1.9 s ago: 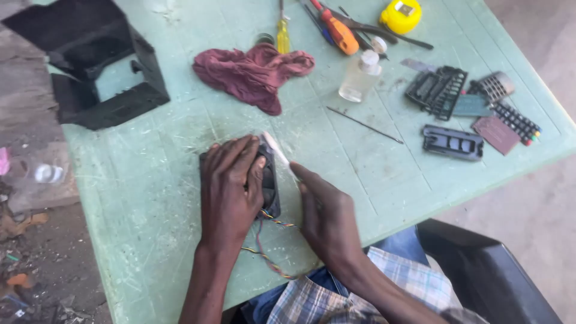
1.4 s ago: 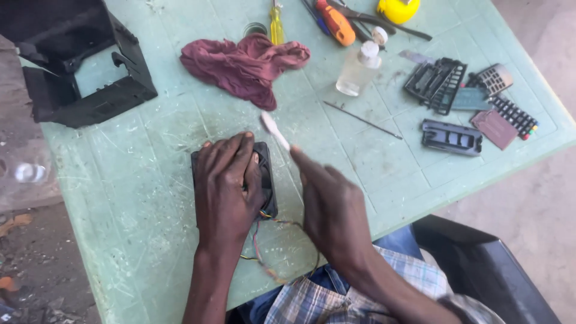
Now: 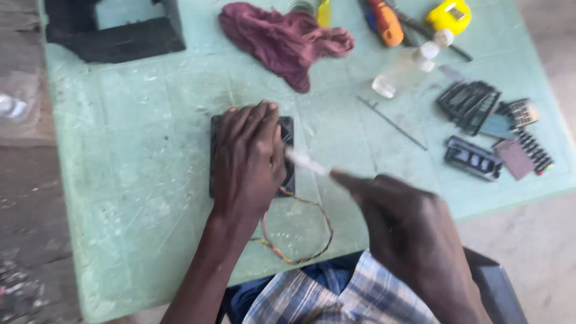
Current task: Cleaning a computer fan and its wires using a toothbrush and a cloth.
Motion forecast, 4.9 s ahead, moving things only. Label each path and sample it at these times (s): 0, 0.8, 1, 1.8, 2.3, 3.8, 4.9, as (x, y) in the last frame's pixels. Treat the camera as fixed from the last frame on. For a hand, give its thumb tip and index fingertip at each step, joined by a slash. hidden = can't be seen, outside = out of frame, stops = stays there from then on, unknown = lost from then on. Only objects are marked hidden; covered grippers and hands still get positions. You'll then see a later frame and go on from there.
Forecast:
black computer fan with wires: (256, 157) (284, 170) (279, 161) (283, 160) (292, 168) (301, 177) (303, 179)
white and green toothbrush: (320, 169) (428, 173) (394, 165) (313, 135) (325, 107) (368, 163) (345, 149)
left hand: (278, 130)/(277, 105) (282, 119)/(280, 72) (322, 185)/(232, 114) (317, 190)/(259, 122) (315, 211)/(280, 129) (315, 231)/(297, 141) (317, 230)/(305, 138)
right hand: (362, 202)/(332, 174) (465, 210)/(443, 185) (422, 197)/(404, 169) (345, 152)/(328, 139) (348, 129)/(338, 115) (403, 182)/(388, 165) (382, 168)/(358, 153)

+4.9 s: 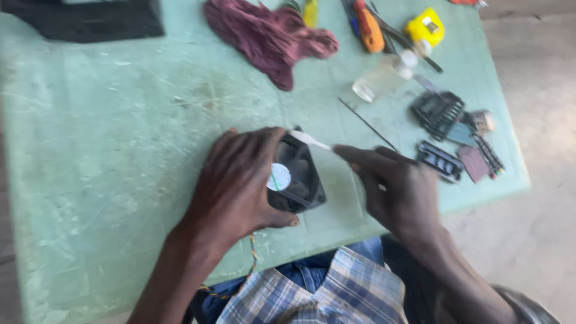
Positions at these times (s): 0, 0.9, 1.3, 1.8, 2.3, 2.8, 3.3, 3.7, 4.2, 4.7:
black computer fan with wires: (281, 176) (279, 175) (279, 176) (278, 175) (278, 176) (278, 178) (269, 178) (275, 176) stops
white and green toothbrush: (325, 147) (328, 150) (325, 150) (343, 151) (383, 163) (316, 144) (255, 161) (265, 185) (264, 184) (255, 167)
left hand: (294, 228)/(285, 134) (293, 228)/(282, 132) (290, 227)/(282, 134) (290, 231)/(275, 113) (294, 245)/(269, 119) (249, 181)/(237, 141) (246, 177)/(232, 144) (254, 185)/(229, 135) (251, 187)/(235, 140) (252, 180)/(238, 141)
right hand: (359, 167)/(337, 151) (367, 163)/(340, 151) (360, 165)/(337, 154) (376, 167)/(359, 153) (428, 189)/(404, 167) (346, 167)/(330, 149) (299, 179)/(268, 160) (302, 199)/(281, 183) (311, 207)/(282, 189) (287, 187)/(263, 169)

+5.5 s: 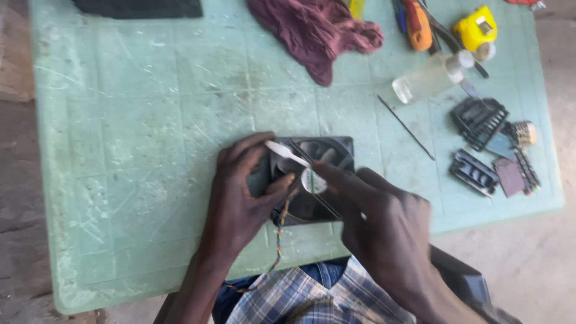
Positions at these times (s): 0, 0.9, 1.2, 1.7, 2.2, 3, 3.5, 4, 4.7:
black computer fan with wires: (312, 179) (313, 179) (314, 178) (315, 173) (315, 173) (277, 169) (265, 170) (240, 169) (236, 175)
white and green toothbrush: (302, 162) (304, 177) (464, 165) (465, 193) (414, 135) (351, 180) (362, 162) (371, 189) (371, 189)
maroon cloth: (315, 31) (315, 31) (315, 31) (315, 31) (315, 31) (315, 31) (315, 31) (308, 27) (302, 112)
left hand: (289, 177)/(279, 141) (291, 179)/(282, 141) (289, 175)/(283, 141) (286, 150)/(268, 75) (294, 245)/(249, 212) (239, 179)/(209, 124) (242, 149)/(224, 103) (205, 148)/(194, 105) (209, 150)/(202, 102)
right hand: (340, 190)/(315, 165) (340, 213)/(311, 182) (497, 212)/(478, 180) (491, 233)/(471, 208) (407, 167)/(417, 118) (355, 202)/(323, 190) (373, 186)/(370, 170) (366, 39)/outside (289, 200)/(271, 193)

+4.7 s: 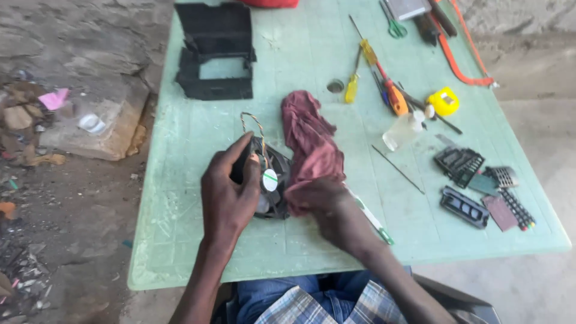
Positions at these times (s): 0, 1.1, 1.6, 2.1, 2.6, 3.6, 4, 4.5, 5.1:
black computer fan with wires: (265, 179) (268, 176) (266, 179) (286, 176) (282, 185) (287, 187) (276, 192) (272, 186) (273, 191)
maroon cloth: (312, 148) (313, 149) (317, 152) (317, 162) (315, 171) (308, 170) (306, 173) (306, 172) (308, 176)
left hand: (252, 159)/(250, 134) (248, 156)/(251, 133) (244, 160)/(243, 140) (279, 165)/(276, 142) (261, 183)/(255, 157) (267, 187)/(262, 159) (246, 187)/(242, 162) (239, 185)/(228, 160) (241, 186)/(234, 160)
right hand: (301, 204)/(288, 198) (312, 210)/(289, 207) (320, 223)/(296, 208) (299, 230)/(279, 219) (275, 251)/(257, 227) (284, 269)/(257, 221) (273, 269)/(247, 220) (303, 263)/(265, 219) (266, 267)/(246, 219)

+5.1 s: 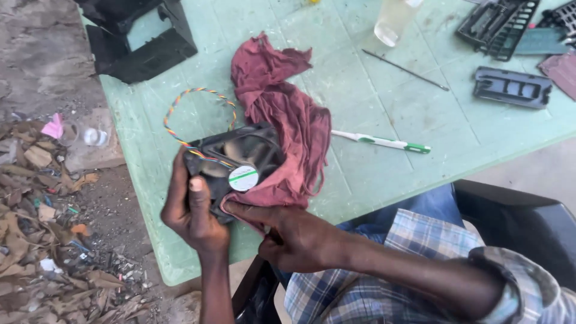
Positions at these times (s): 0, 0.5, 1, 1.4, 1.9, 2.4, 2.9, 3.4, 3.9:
black computer fan with wires: (237, 171) (223, 168) (225, 171) (224, 172) (228, 173) (222, 167) (225, 175) (255, 161) (264, 160)
maroon cloth: (288, 126) (287, 134) (285, 129) (295, 130) (293, 139) (286, 123) (289, 123) (295, 120) (297, 121)
left hand: (196, 180)/(182, 150) (182, 180)/(165, 154) (184, 185)/(166, 157) (184, 181)/(172, 146) (193, 176)/(191, 137) (193, 163)/(201, 125) (195, 169)/(199, 134) (228, 147)/(232, 99) (244, 150)/(249, 106)
right hand: (265, 246)/(226, 207) (241, 260)/(209, 205) (250, 248)/(213, 208) (409, 196)/(364, 172) (394, 178)/(385, 199) (266, 215)/(240, 183) (337, 206)/(267, 172) (349, 177)/(287, 160) (325, 193)/(284, 169)

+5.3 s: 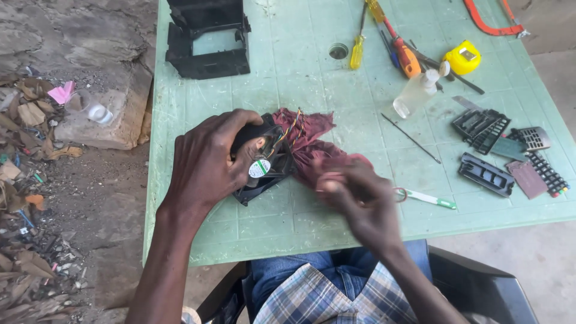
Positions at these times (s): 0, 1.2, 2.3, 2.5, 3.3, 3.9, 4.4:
black computer fan with wires: (260, 162) (291, 140) (234, 149) (239, 153) (246, 154) (270, 151) (279, 142)
white and green toothbrush: (417, 195) (417, 195) (413, 187) (445, 173) stops
maroon cloth: (315, 153) (332, 164) (327, 166) (327, 166) (415, 179) (363, 174) (360, 178)
left hand: (256, 141)/(258, 125) (297, 108)/(285, 109) (193, 151)/(189, 146) (205, 158)/(197, 152) (204, 161)/(207, 150) (269, 155)/(237, 143) (270, 146)/(245, 122)
right hand: (325, 183)/(319, 188) (313, 191)/(282, 156) (445, 214)/(428, 190) (462, 196)/(464, 179) (437, 189)/(435, 181) (305, 181)/(282, 168) (294, 199)/(278, 191)

